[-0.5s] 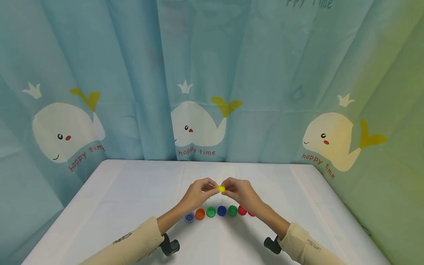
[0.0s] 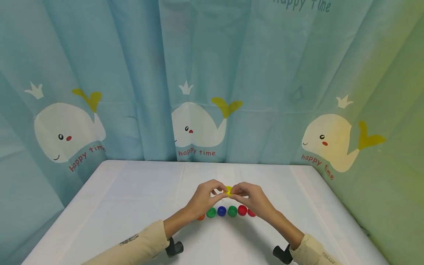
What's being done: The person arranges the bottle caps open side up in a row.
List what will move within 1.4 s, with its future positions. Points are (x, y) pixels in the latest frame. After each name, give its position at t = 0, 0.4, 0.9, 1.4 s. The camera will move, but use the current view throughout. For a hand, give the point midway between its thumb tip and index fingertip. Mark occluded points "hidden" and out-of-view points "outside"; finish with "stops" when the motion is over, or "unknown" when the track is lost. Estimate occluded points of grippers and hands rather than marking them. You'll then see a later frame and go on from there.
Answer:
yellow bottle cap: (229, 191) (241, 192) (257, 194) hidden
left hand: (227, 194) (239, 195) (256, 200) unknown
right hand: (231, 197) (243, 198) (260, 200) unknown

